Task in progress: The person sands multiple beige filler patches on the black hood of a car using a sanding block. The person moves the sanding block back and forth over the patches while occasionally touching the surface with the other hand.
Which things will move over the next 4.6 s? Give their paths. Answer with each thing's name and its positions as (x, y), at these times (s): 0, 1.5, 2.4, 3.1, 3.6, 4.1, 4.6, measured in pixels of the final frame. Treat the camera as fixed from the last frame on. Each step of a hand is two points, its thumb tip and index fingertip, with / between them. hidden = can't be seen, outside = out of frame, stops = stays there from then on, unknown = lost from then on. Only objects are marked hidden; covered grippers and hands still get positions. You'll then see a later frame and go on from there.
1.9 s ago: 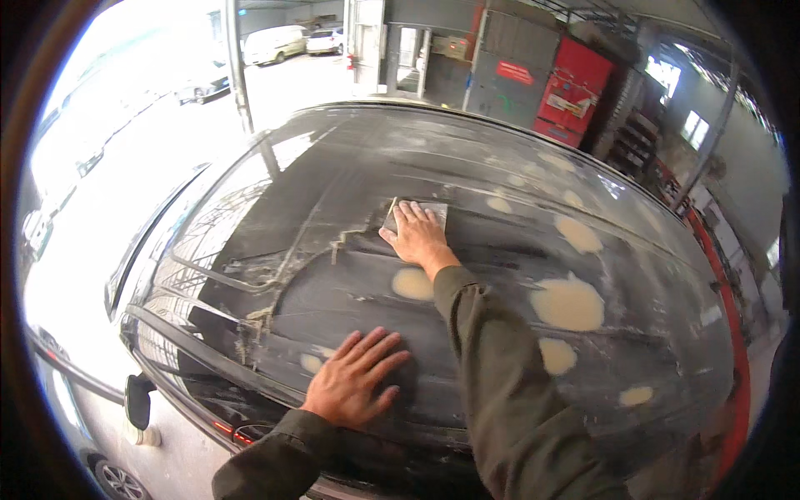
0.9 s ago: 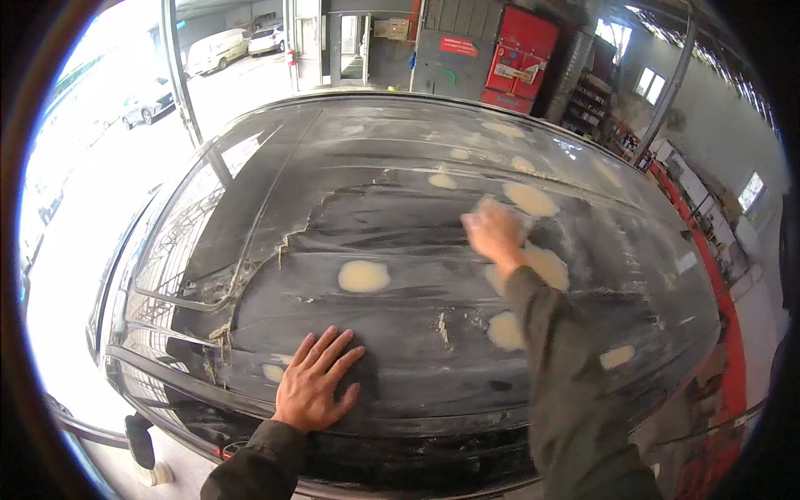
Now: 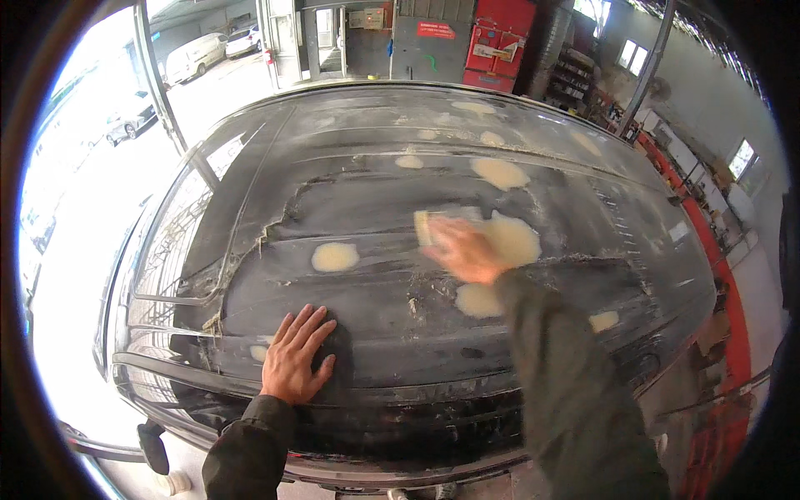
grey and yellow sanding block: (448, 229) (597, 279) (523, 278) (603, 256) (608, 243) (573, 227) (535, 212)
left hand: (329, 361)/(330, 323) (324, 350)/(328, 314) (420, 340)/(416, 304) (423, 347)/(417, 310) (429, 346)/(420, 309) (424, 351)/(418, 311) (425, 361)/(417, 318)
right hand: (419, 252)/(426, 224) (569, 286)/(574, 268) (509, 299)/(514, 263) (571, 269)/(583, 241) (571, 255)/(582, 227) (548, 238)/(559, 211) (507, 228)/(516, 198)

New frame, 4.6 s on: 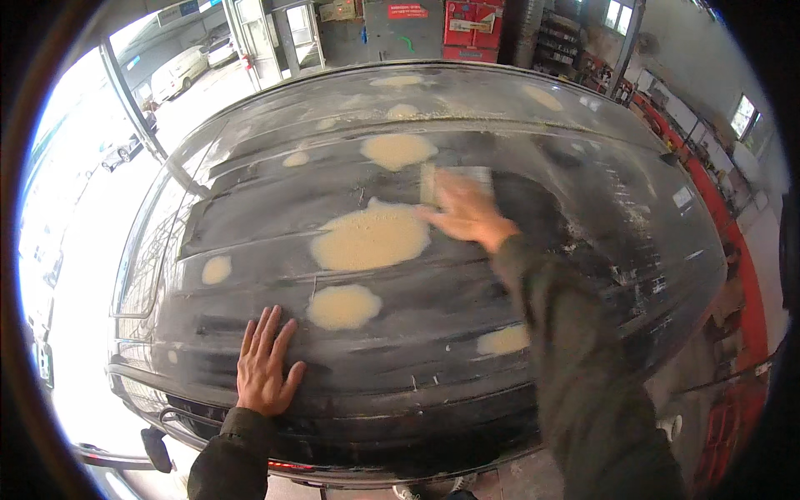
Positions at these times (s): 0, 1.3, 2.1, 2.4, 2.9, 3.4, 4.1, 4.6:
grey and yellow sanding block: (455, 186) (506, 151) (382, 154) (533, 153) (557, 152) (423, 140) (284, 156) (502, 135)
left hand: (298, 368)/(287, 323) (303, 369)/(289, 326) (297, 371)/(280, 330) (304, 370)/(289, 329) (303, 374)/(295, 329) (303, 375)/(295, 330) (321, 368)/(310, 318) (330, 373)/(316, 322)
right hand: (413, 211)/(432, 172) (451, 152)/(479, 139) (348, 168)/(369, 149) (486, 149)/(510, 142) (503, 155)/(524, 137) (401, 144)/(404, 134) (250, 177)/(264, 154) (457, 139)/(478, 124)

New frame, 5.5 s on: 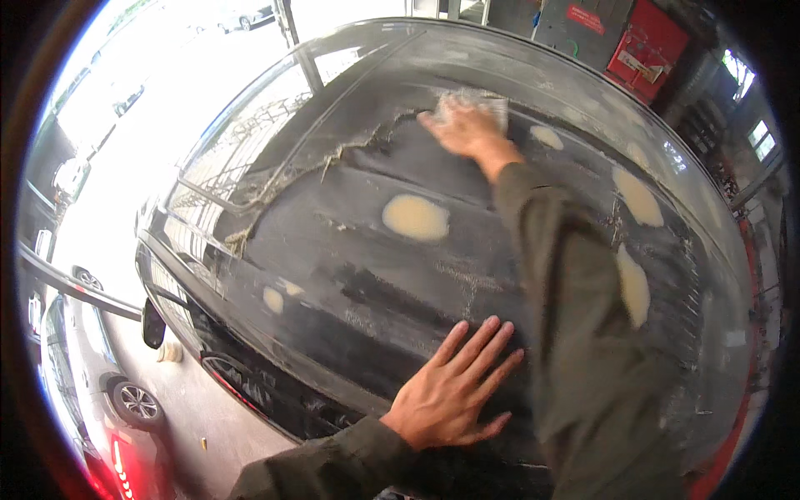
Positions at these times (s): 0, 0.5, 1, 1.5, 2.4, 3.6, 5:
grey and yellow sanding block: (474, 112) (477, 111) (519, 125) (609, 180) (689, 330) (601, 331) (643, 361)
left hand: (505, 418)/(514, 351) (504, 416)/(513, 351) (501, 410)/(511, 346) (467, 399)/(486, 344) (464, 372)/(485, 324) (441, 356)/(461, 313) (523, 395)/(504, 347)
right hand: (418, 116)/(444, 98) (417, 120)/(439, 100) (456, 118)/(487, 106) (567, 170)/(586, 160) (645, 323)/(668, 294) (558, 363)/(579, 317) (610, 368)/(633, 338)

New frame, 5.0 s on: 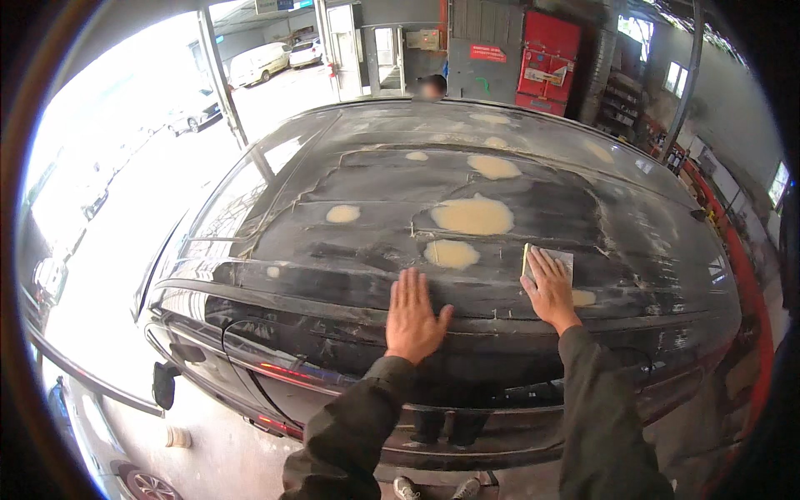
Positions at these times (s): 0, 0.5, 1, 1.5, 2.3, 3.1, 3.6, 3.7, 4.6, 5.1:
grey and yellow sanding block: (548, 265) (546, 266) (574, 224) (565, 203) (528, 176) (622, 194) (607, 193) (580, 194) (550, 185) (601, 204)
left hand: (447, 306)/(419, 274) (488, 306)/(483, 274) (474, 266)/(463, 233) (470, 245)/(462, 214) (472, 230)/(462, 207) (469, 227)/(454, 208) (466, 228)/(448, 209) (466, 227)/(448, 209) (468, 226)/(453, 207) (461, 227)/(444, 209)
right hand: (521, 280)/(529, 252) (514, 281)/(525, 251) (548, 234)/(559, 210) (541, 211)/(551, 189) (499, 180)/(514, 167) (596, 188)/(608, 181) (583, 197)/(594, 185) (567, 204)/(574, 185) (530, 193)/(536, 176) (587, 213)/(593, 194)

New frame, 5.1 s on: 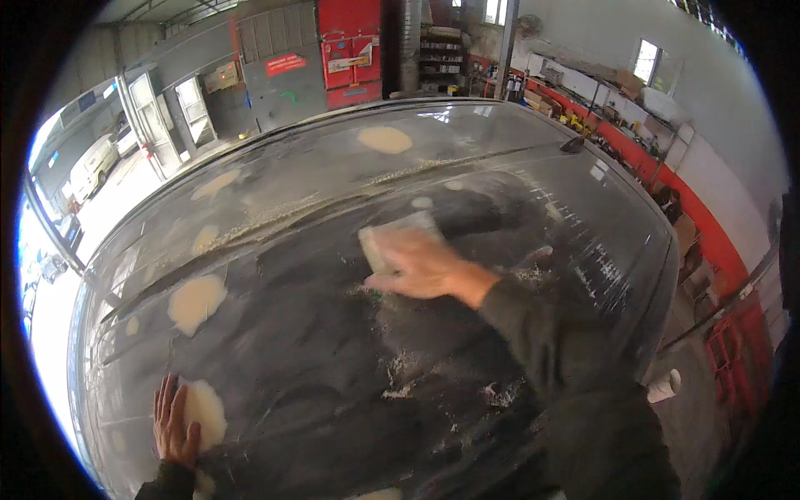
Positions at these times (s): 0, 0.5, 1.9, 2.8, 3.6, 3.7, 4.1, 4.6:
grey and yellow sanding block: (401, 242) (456, 198) (432, 196) (523, 189) (523, 221) (500, 227) (516, 215) (460, 204)
right hand: (379, 276)/(384, 229) (432, 213)/(441, 193) (392, 211)/(407, 202) (458, 198)/(480, 179) (476, 241)/(484, 210) (444, 254)/(453, 222) (469, 234)/(484, 204) (435, 220)/(454, 200)

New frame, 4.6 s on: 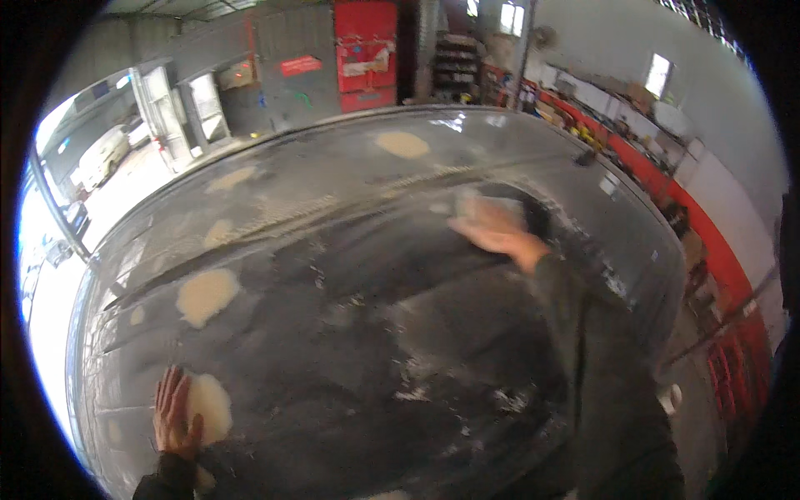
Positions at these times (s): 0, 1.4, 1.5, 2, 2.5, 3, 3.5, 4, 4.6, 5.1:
grey and yellow sanding block: (489, 210) (344, 321) (355, 317) (358, 308) (381, 336) (290, 468) (140, 457) (172, 454) (235, 459) (229, 444)
left hand: (203, 409)/(189, 372) (222, 426)/(183, 396) (207, 455)/(170, 426) outside/(176, 487) outside/(185, 496) outside/(169, 499) outside/(151, 497) outside outside/(151, 496) (148, 497)/(144, 487)
right hand: (463, 224)/(482, 206) (320, 363)/(317, 302) (326, 358)/(321, 300) (338, 343)/(328, 294) (333, 347)/(354, 300) (280, 488)/(262, 447) (146, 494)/(130, 449) (180, 493)/(159, 441) (226, 494)/(206, 449) (205, 486)/(202, 434)

